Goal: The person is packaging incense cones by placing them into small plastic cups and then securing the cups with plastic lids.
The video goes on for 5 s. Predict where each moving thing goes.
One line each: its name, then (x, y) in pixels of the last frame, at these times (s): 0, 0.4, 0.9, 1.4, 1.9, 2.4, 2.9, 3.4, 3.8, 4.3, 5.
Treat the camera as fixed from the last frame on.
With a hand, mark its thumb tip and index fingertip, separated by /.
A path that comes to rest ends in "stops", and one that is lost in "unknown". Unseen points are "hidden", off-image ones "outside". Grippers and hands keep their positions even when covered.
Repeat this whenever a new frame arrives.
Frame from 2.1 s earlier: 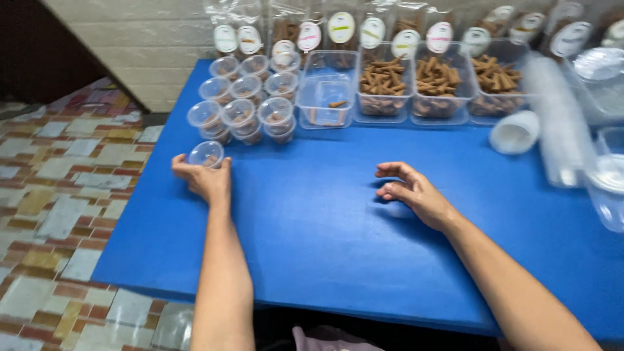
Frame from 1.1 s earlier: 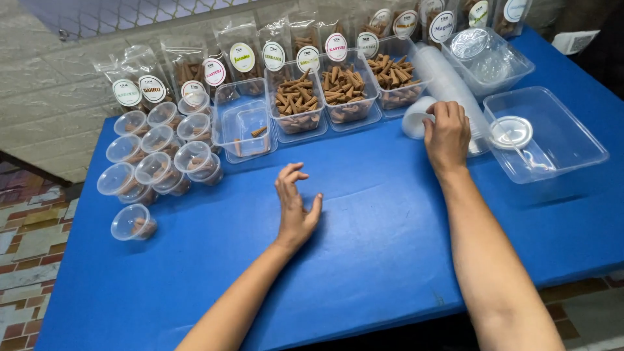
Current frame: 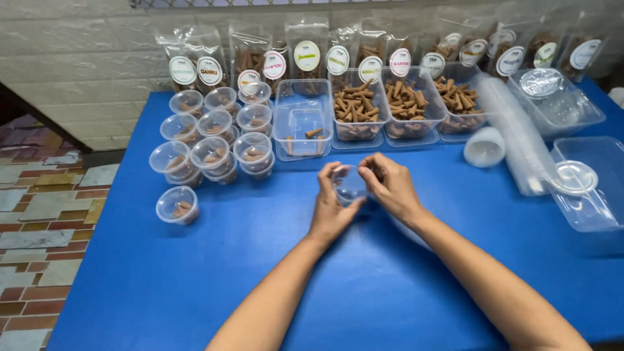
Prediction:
small clear plastic cup: (349, 184) (311, 170) (313, 166) (327, 171) (325, 171) (323, 169) (321, 168) (324, 169) (328, 171) stops
brown incense cone: (314, 134) hidden hidden hidden hidden (326, 176) (324, 175) (325, 176) (330, 177) stops
brown incense cone: (321, 146) (321, 146) (321, 146) (321, 146) (321, 146) (317, 141) (313, 135) (308, 128) (326, 166) (327, 175) (324, 175)
left hand: (366, 199)/(338, 163) (331, 175)/(292, 159) (332, 173)/(295, 160) (348, 179)/(318, 157) (344, 178)/(317, 156) (341, 179)/(313, 157) (340, 178)/(310, 158) (339, 177)/(310, 154) (348, 183)/(318, 158) (348, 186)/(322, 158) (345, 180)/(316, 155)
right hand: (360, 169)/(360, 169) (306, 126)/(301, 122) (302, 122)/(301, 123) (323, 172)/(321, 169) (322, 174)/(318, 172) (316, 128)/(313, 128) (317, 133)/(314, 136) (315, 127)/(315, 122) (337, 164)/(343, 159) (338, 180)/(342, 175) (313, 138)/(315, 141)

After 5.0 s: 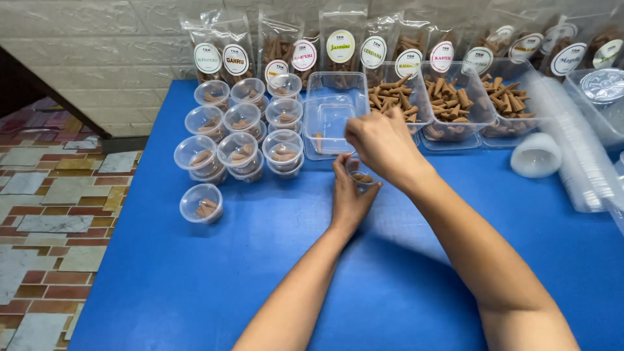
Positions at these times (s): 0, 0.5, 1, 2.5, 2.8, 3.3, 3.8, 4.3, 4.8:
small clear plastic cup: (362, 174) (360, 174) (363, 173) (370, 178) (370, 176) (376, 177) stops
brown incense cone: (365, 180) (362, 181) (363, 182) hidden hidden (378, 186) stops
brown incense cone: (319, 140) (322, 132) (325, 123) (367, 181) (370, 178) (375, 178) stops
left hand: (380, 183)/(349, 154) (377, 185)/(347, 155) (380, 186)/(347, 156) (386, 194)/(362, 158) (388, 192)/(361, 159) stops
right hand: (349, 137)/(351, 140) (314, 134)/(316, 130) (323, 115)/(325, 110) (375, 177)/(376, 177) (377, 167)/(377, 168) (435, 115)/(429, 114) (406, 119)/(406, 115) (409, 115)/(407, 114) (413, 113)/(410, 106)

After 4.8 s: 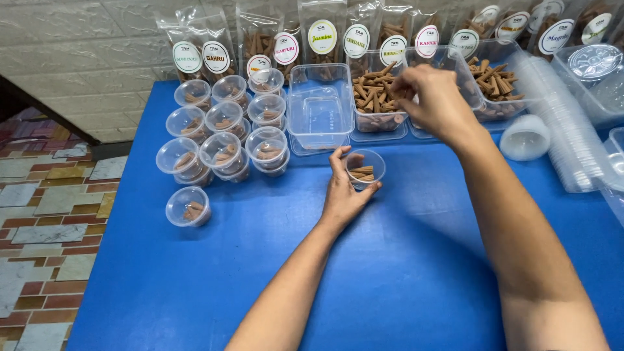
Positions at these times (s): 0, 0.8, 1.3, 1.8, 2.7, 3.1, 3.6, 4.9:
small clear plastic cup: (364, 169) (363, 174) (367, 171) (368, 172) (388, 188) (393, 189) (396, 190) (402, 196)
round clear plastic lid: hidden hidden hidden hidden (622, 168) (619, 168) outside (407, 195)
brown incense cone: (398, 95) (379, 142) (368, 170) (370, 174) hidden hidden hidden hidden
left hand: (380, 183)/(351, 150) (381, 190)/(353, 151) (385, 191)/(353, 149) (388, 191)/(356, 150) (404, 207)/(379, 166) (407, 211)/(384, 169) stops
right hand: (397, 102)/(394, 95) (366, 181)/(359, 175) (384, 144)/(385, 146) (376, 152)/(380, 150) outside outside outside (422, 194)/(421, 185)

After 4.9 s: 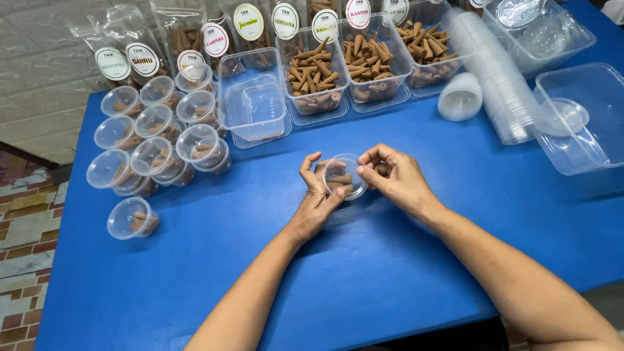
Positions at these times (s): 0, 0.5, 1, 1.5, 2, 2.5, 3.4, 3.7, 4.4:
small clear plastic cup: (338, 178) (340, 180) (344, 177) (345, 187) (347, 197) (339, 189) (346, 173) stops
round clear plastic lid: (345, 176) (344, 179) (345, 173) (345, 183) (347, 192) (339, 185) (346, 169) stops
left hand: (347, 190)/(323, 156) (343, 190)/(322, 156) (332, 174)/(331, 168) (334, 173)/(344, 170) (335, 174)/(341, 181) (322, 168)/(325, 177) (336, 171)/(334, 148) (342, 175)/(343, 153) (337, 170)/(338, 147)
right hand: (361, 173)/(361, 164) (356, 174)/(355, 158) (359, 169)/(357, 161) (358, 172)/(356, 172) (352, 173)/(351, 176) (346, 188)/(344, 174) (360, 160)/(356, 148) (346, 181)/(344, 157) (360, 160)/(347, 153)

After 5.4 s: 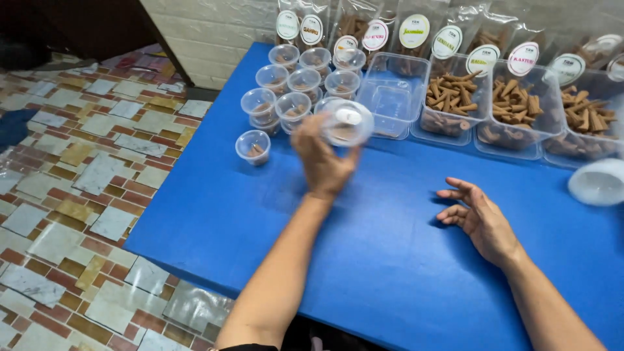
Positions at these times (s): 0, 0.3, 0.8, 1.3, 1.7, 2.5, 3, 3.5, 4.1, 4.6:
small clear plastic cup: (345, 126) (242, 133) (247, 138) stops
round clear plastic lid: (346, 123) (238, 128) (245, 133) stops
small clear plastic cup: hidden hidden hidden hidden hidden (613, 184) (607, 182) (605, 184) (593, 183) (501, 200)
left hand: (359, 141)/(326, 117) (260, 129)/(216, 130) (266, 137)/(223, 134) (302, 134)/(260, 135) (441, 224)/(451, 216) (433, 209)/(443, 210) (438, 209)/(441, 211) (439, 208)/(440, 211) (437, 210)/(445, 210) (454, 221)/(465, 180)
right hand: (475, 189)/(448, 180) (468, 189)/(442, 183) (462, 193)/(439, 188) (460, 194)/(439, 189) (445, 204)/(435, 192) (493, 194)/(489, 184) outside outside (617, 184)/outside (517, 189)/(516, 186)

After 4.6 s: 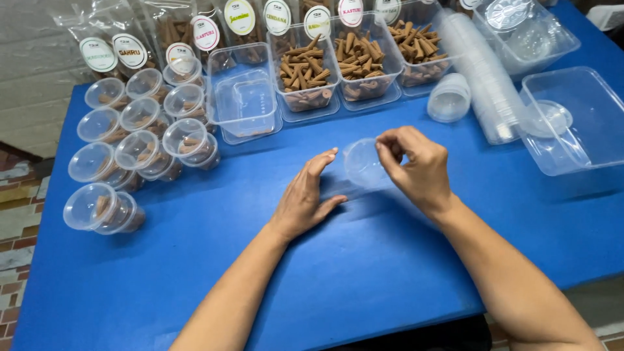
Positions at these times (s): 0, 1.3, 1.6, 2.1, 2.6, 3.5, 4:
small clear plastic cup: (368, 164) (345, 176) (344, 174) (349, 186) (351, 190) (303, 133) (306, 130)
left hand: (347, 195)/(335, 156) (353, 197)/(327, 154) (352, 193)/(320, 151) (357, 203)/(344, 167) (359, 209)/(351, 168) (327, 139)/(292, 121) (328, 141)/(295, 119)
right hand: (381, 143)/(378, 142) (358, 157)/(359, 159) (358, 157)/(360, 158) (355, 169)/(353, 165) (356, 173)/(354, 171) (352, 150)/(346, 141) (303, 71)/(302, 71)

